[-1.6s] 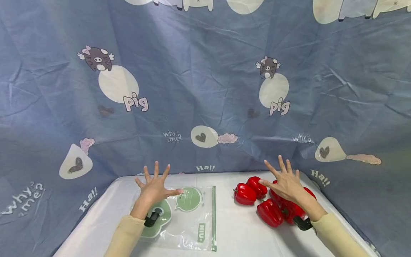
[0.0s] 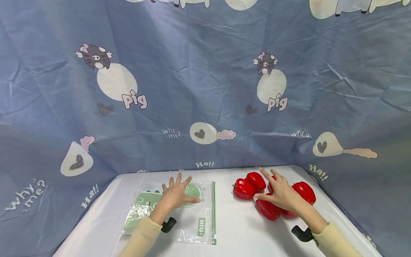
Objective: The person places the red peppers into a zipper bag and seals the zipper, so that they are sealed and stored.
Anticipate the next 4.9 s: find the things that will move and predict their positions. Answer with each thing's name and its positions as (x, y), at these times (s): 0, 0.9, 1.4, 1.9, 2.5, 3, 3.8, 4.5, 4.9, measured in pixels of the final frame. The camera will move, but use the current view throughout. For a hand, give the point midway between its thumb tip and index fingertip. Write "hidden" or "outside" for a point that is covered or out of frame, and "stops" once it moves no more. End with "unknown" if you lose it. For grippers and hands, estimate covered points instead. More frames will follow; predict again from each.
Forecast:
clear zipper bag with green dinosaur print: (172, 213) (172, 213) (173, 211) (172, 211) (174, 201) stops
red bell pepper: (268, 208) (268, 208) (267, 207) (265, 206) (264, 205) (262, 206) (260, 205) (247, 201) (235, 196)
left hand: (191, 188) (207, 210) (209, 215) (206, 210) (204, 202) stops
right hand: (254, 183) (261, 198) (265, 202) (264, 205) (264, 205) (263, 206) (259, 203) (247, 198) (236, 194)

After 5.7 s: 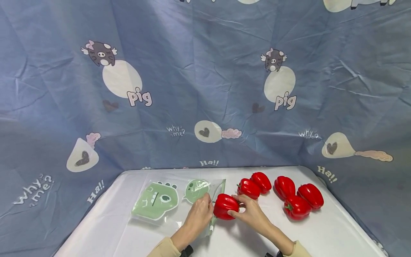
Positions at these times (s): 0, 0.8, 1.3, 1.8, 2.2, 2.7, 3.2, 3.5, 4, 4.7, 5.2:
red bell pepper: (226, 207) (219, 212) (215, 212) (203, 208) (207, 208) stops
right hand: (226, 204) (221, 209) (215, 209) (208, 209) (213, 206) (228, 198) (242, 191) (246, 189) stops

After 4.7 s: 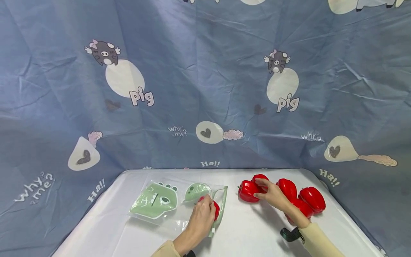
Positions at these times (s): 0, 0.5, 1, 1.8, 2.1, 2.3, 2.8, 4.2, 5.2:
red bell pepper: (208, 208) (208, 208) (208, 208) (208, 208) (208, 208) (208, 208) (208, 208) (189, 208) (178, 206)
red bell pepper: (249, 191) (249, 192) (246, 193) (245, 193) (246, 195) (247, 196) (243, 202) (217, 214) (201, 211)
right hand: (251, 187) (249, 188) (246, 191) (245, 193) (246, 194) (246, 195) (243, 201) (217, 211) (206, 214)

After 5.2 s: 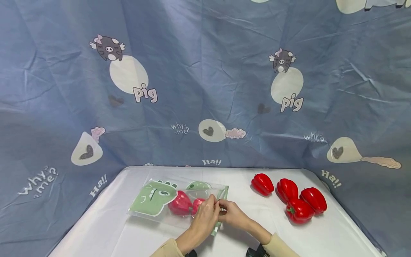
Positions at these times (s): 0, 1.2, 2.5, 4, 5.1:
red bell pepper: (262, 184) (262, 184) (262, 185) (261, 185) (252, 194)
right hand: (207, 212) (227, 205) (259, 181) (262, 183) (252, 191)

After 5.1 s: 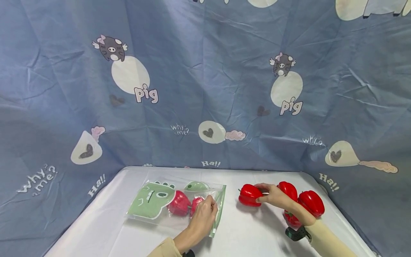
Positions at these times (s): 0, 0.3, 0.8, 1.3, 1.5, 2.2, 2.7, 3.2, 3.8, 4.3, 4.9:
red bell pepper: (179, 203) (179, 203) (179, 203) (179, 203) (179, 203) (170, 204) hidden hidden hidden hidden hidden
red bell pepper: (201, 208) (201, 208) (201, 208) (201, 208) (201, 208) (189, 206) (183, 204) stops
red bell pepper: (251, 196) (248, 199) (237, 205) (225, 211) (224, 212) (215, 213) (204, 209) stops
right hand: (251, 192) (247, 196) (237, 202) (225, 206) (223, 207) (217, 209) (210, 211) (213, 208) (228, 209) (257, 208) (291, 206)

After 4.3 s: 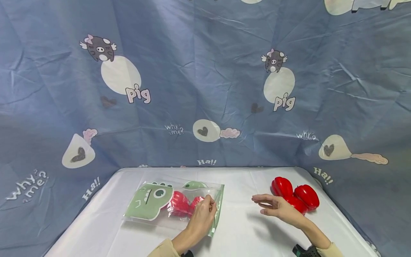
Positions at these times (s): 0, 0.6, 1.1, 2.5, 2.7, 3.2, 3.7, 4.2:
red bell pepper: (293, 207) (293, 207) (293, 207) (289, 208) (286, 207) (265, 203) (240, 204) (225, 201)
right hand: (253, 204) (286, 202) (296, 202) (292, 205) (288, 204) (267, 202) (242, 201) (226, 199)

